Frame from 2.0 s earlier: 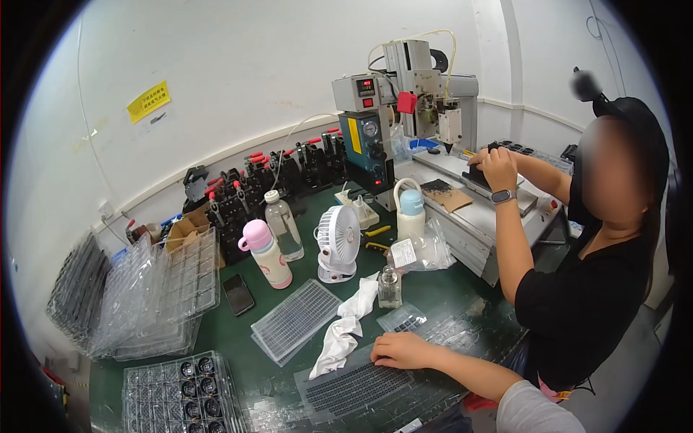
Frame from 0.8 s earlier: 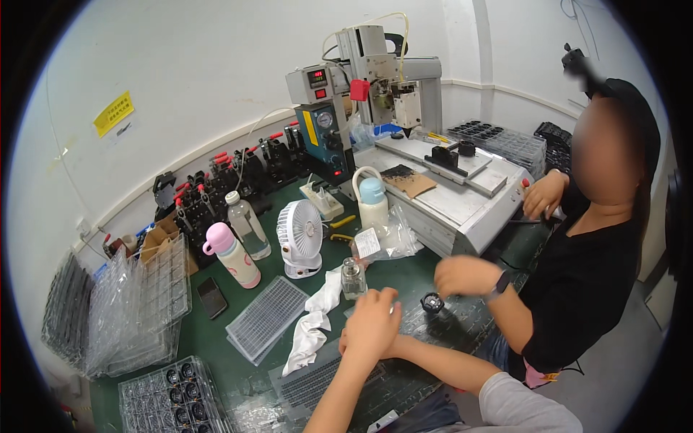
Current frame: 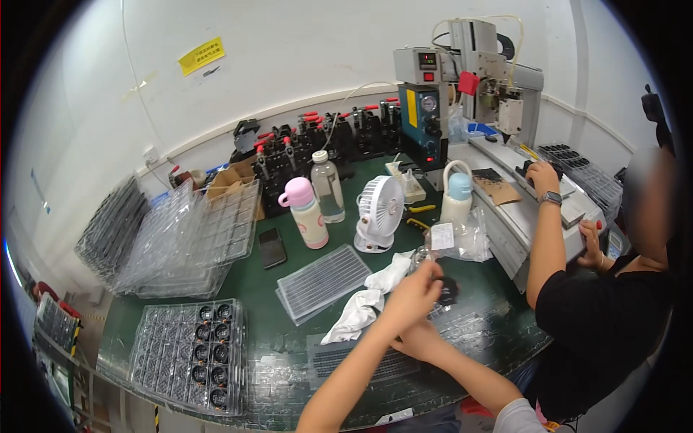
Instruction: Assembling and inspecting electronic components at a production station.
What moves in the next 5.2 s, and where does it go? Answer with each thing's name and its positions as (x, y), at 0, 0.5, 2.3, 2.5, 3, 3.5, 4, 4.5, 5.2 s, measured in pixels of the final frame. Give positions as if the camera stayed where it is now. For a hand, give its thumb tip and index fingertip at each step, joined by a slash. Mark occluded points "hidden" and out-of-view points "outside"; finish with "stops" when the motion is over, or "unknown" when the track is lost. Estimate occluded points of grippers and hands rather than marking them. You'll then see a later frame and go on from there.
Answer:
round black component: (444, 290) (353, 332) (366, 340) stops
left hand: (439, 283)/(436, 273) (353, 321)/(358, 317) (368, 330)/(372, 328) stops
right hand: (391, 338)/(394, 332) (384, 329)/(382, 325) (379, 343)/(377, 338) (378, 344)/(379, 338) (378, 345)/(380, 336) (379, 348)/(382, 336) (375, 345)/(382, 336) (373, 348)/(379, 340) (368, 348)/(372, 340)

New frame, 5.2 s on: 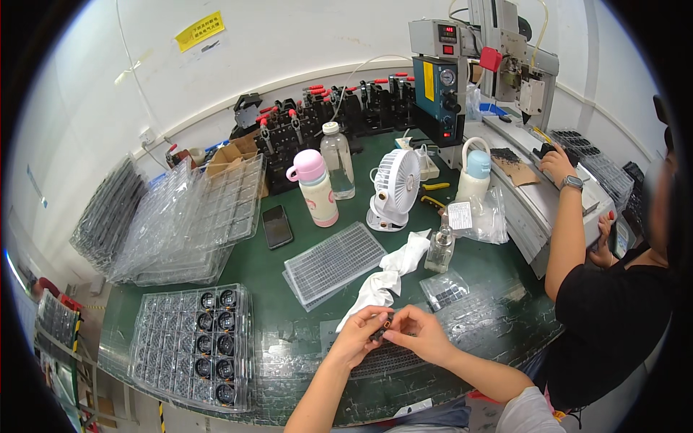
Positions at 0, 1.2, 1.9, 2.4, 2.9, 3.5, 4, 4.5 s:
round black component: (381, 328) (353, 310) stops
white wiping cloth: (371, 294) (471, 245) (465, 253) (459, 252) (466, 259) (469, 263) stops
left hand: (383, 314)/(391, 313) (349, 300)/(352, 298) stops
right hand: (388, 335)/(392, 325) (456, 228)/(455, 222) (456, 239)/(452, 231) (449, 242)/(451, 228) (450, 243)/(452, 226) (462, 243)/(456, 231) stops

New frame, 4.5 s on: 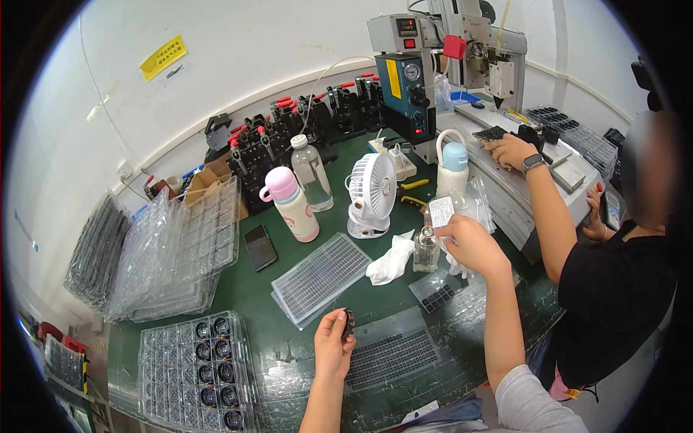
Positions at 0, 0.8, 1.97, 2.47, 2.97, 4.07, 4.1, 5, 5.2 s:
round black component: (348, 323) (350, 323) (351, 324) (350, 323) (349, 323) (352, 334) (353, 335) (344, 339) (346, 339)
white wiping cloth: (457, 264) (455, 265) (454, 263) (443, 226) (440, 234) (374, 312) (370, 319) (355, 334) (350, 329)
right hand: (451, 242)/(439, 234) (451, 243)/(439, 236) (449, 242)/(440, 236) (449, 228)/(446, 219) (438, 233)/(435, 227) (380, 294)/(372, 285) (373, 306)/(365, 297) (364, 324)/(348, 316) (361, 325)/(347, 317)

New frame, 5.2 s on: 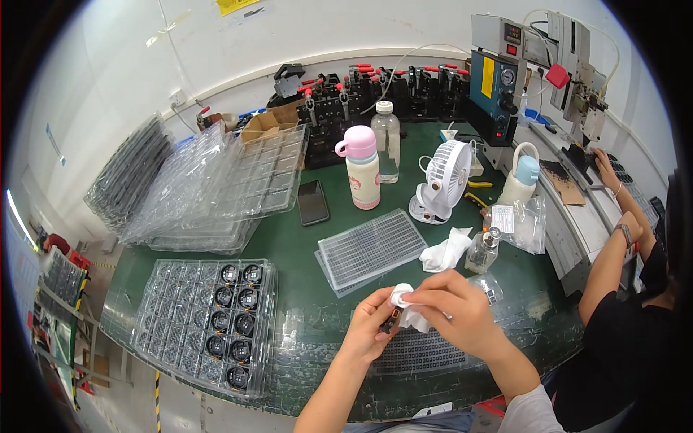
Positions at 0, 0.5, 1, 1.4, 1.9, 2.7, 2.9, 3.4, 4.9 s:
round black component: (391, 318) (386, 321) (391, 320) (389, 322) (388, 322) (387, 323) (378, 304) (323, 305) (319, 306)
white wiping cloth: (409, 309) (397, 306) (430, 304) (416, 327) (391, 316) (403, 313) (438, 275) (432, 276) (439, 271)
thin metal tweezers: (448, 315) (459, 311) (470, 307) (448, 341) hidden hidden hidden hidden hidden
left hand: (391, 297)/(401, 289) (390, 299)/(397, 287) (387, 300)/(399, 293) (385, 302)/(396, 293) (391, 302)/(396, 291) (386, 298)/(392, 285) (372, 289)/(370, 278) (317, 295)/(312, 289) (411, 322)/(407, 313)
right hand: (420, 307)/(412, 295) (410, 319)/(397, 308) (441, 314)/(432, 303) (427, 344)/(410, 335) (411, 331)/(394, 322) (424, 314)/(408, 304) (448, 277)/(436, 266) (438, 265)/(430, 255) (426, 330)/(426, 318)

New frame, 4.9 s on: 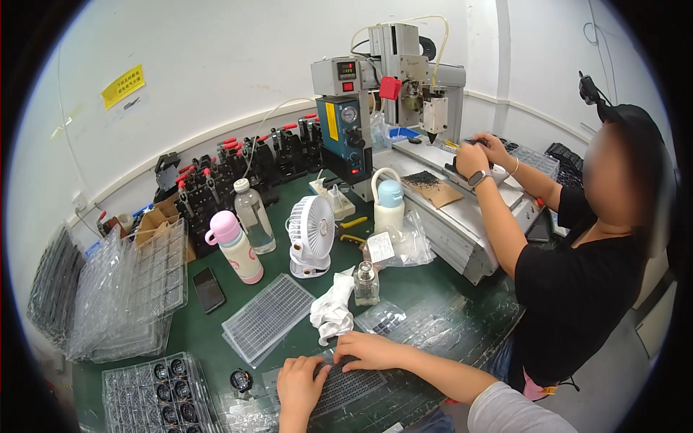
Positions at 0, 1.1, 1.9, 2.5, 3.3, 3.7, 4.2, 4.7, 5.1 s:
round black component: hidden hidden (433, 317) (431, 320) (315, 359) (322, 363) stops
left hand: (327, 368)/(320, 362) (328, 370)/(319, 365) (328, 352)/(326, 344) (419, 313)/(413, 308) (309, 345)/(316, 343) (323, 351)/(329, 350) stops
right hand: (346, 370)/(340, 360) (343, 364)/(342, 357) (342, 366)/(339, 358) (344, 368)/(343, 361) (342, 352)/(340, 349) (343, 362)/(339, 360) stops

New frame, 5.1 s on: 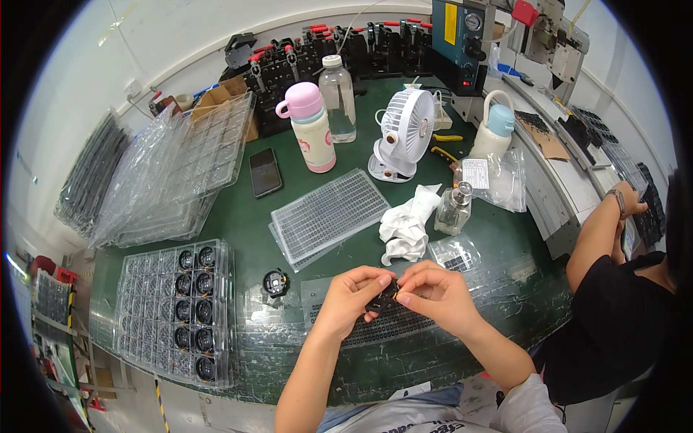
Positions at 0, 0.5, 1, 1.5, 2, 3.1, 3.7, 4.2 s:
round black component: (383, 296) (383, 295) (386, 297) (390, 301) (354, 277) (377, 290) (379, 289) (374, 291)
white wiping cloth: (403, 234) (403, 234) (403, 234) (403, 234) (393, 234) (406, 291) (406, 288) (405, 282)
left hand: (386, 277)/(393, 277) (384, 275)/(392, 275) (388, 276)/(394, 273) (393, 280)/(398, 276) (351, 256)/(357, 254) (375, 268)/(386, 267) (375, 266)/(383, 267) (368, 265)/(378, 263)
right hand: (404, 298)/(401, 292) (403, 303)/(410, 295) (404, 307)/(419, 298) (400, 311)/(418, 304) (392, 221)/(396, 203) (403, 285)/(403, 269) (397, 295)/(396, 282) (393, 313)/(389, 306)

